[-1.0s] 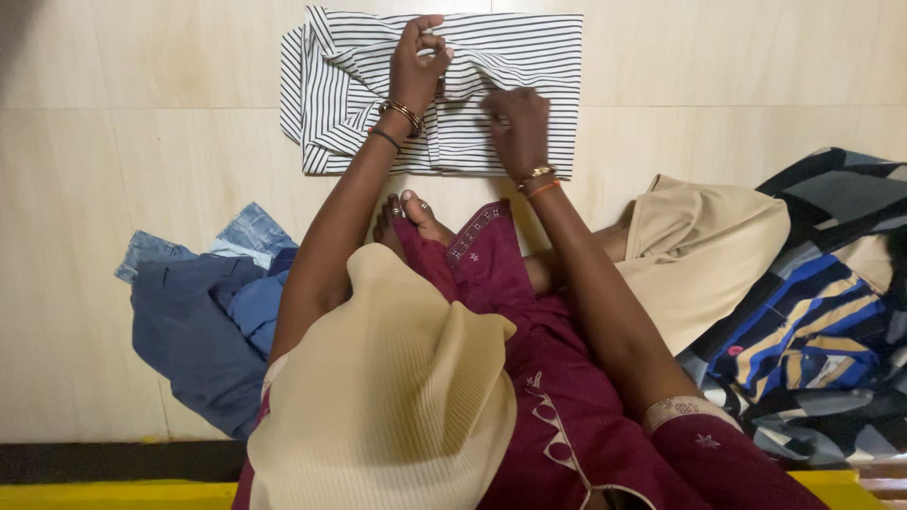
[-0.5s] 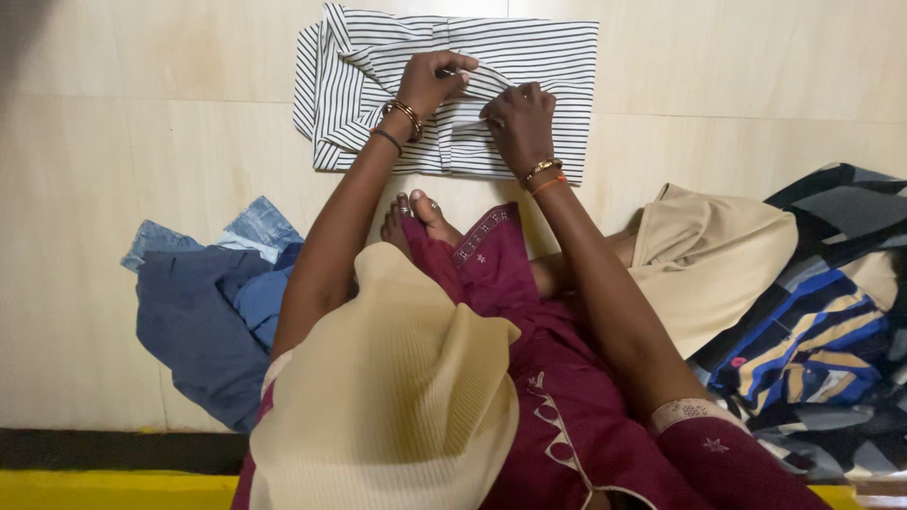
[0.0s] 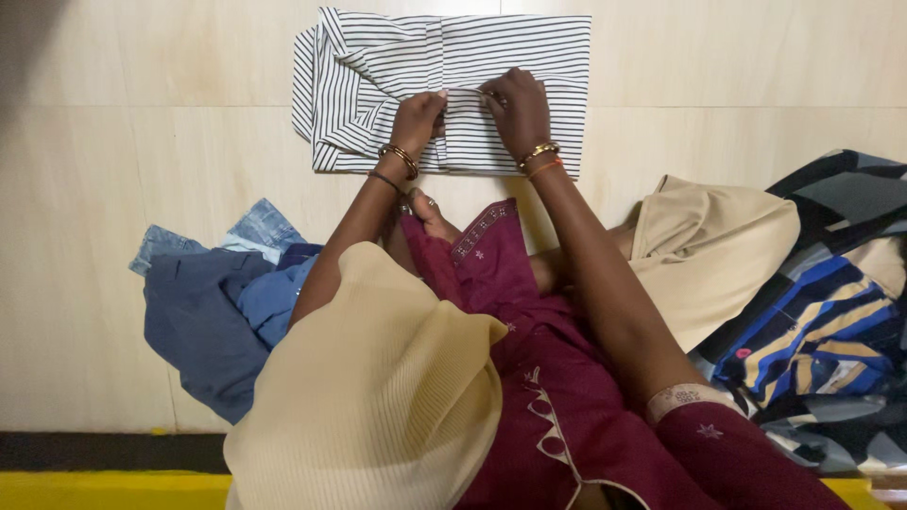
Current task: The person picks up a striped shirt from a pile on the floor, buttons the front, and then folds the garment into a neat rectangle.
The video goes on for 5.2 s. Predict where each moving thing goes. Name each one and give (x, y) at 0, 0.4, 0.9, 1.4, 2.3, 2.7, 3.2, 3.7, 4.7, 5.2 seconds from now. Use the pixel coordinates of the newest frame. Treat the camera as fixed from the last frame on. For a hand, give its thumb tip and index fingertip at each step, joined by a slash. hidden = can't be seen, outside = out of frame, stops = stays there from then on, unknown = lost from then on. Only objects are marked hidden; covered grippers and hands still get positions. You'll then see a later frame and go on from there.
white shirt with black stripes: (445, 95) (439, 91) (461, 94) (491, 92) (515, 93) (508, 117) (500, 116) (501, 116) (499, 109) (515, 109)
left hand: (447, 99)/(452, 101) (415, 101)/(412, 86) (334, 121)/(306, 120) (362, 107)/(352, 111) (533, 162)/(524, 119) (474, 136)/(477, 125) (419, 92)/(410, 80) (441, 69)/(430, 66) (435, 79)/(437, 70) (443, 66)/(432, 38)
right hand: (486, 99)/(484, 89) (483, 124)/(476, 107) (462, 122)/(466, 79) (487, 119)/(497, 76) (447, 147)/(450, 106) (452, 163)/(456, 135) (553, 136)/(542, 140) (573, 119)/(575, 98) (581, 94)/(581, 82) (591, 104)/(607, 84)

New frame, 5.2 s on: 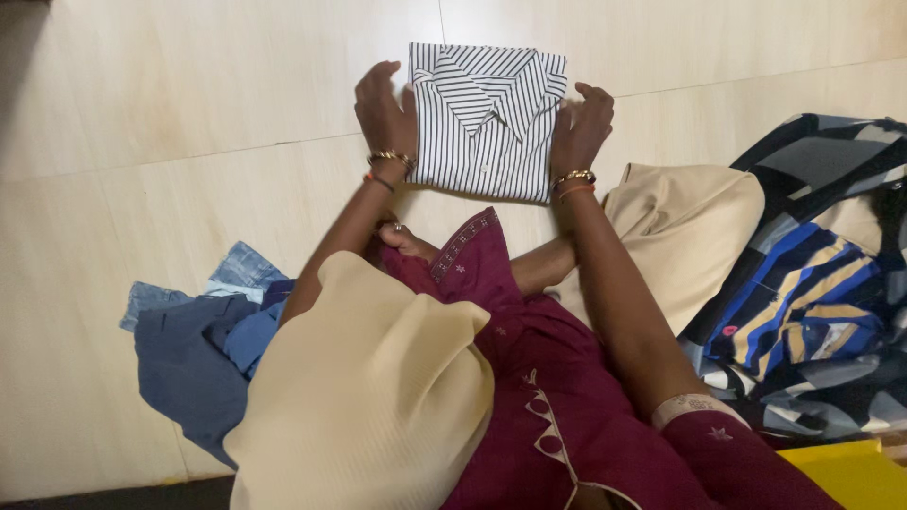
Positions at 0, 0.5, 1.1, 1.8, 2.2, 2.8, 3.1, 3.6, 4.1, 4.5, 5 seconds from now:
white shirt with black stripes: (486, 122) (483, 114) (487, 110) (480, 114) (485, 128) (480, 143) (480, 143) (468, 149) (484, 168) (479, 189) (537, 213)
left hand: (411, 88)/(396, 64) (396, 137)/(404, 140) (435, 164)/(423, 141) (424, 163)/(415, 149) (408, 149)/(399, 130) (478, 147)/(472, 103) (485, 149)/(471, 104) (445, 137)/(390, 121) (448, 187)/(430, 168) (439, 191)/(446, 175) (489, 207)/(490, 147)
right hand: (560, 107)/(574, 87) (486, 130)/(508, 90) (489, 127)/(511, 88) (485, 128)/(502, 88) (488, 145)/(505, 105) (480, 144)/(488, 105) (500, 94)/(516, 56) (520, 153)/(551, 136) (531, 171)/(540, 157) (519, 192)/(507, 186) (605, 247)/(620, 218)

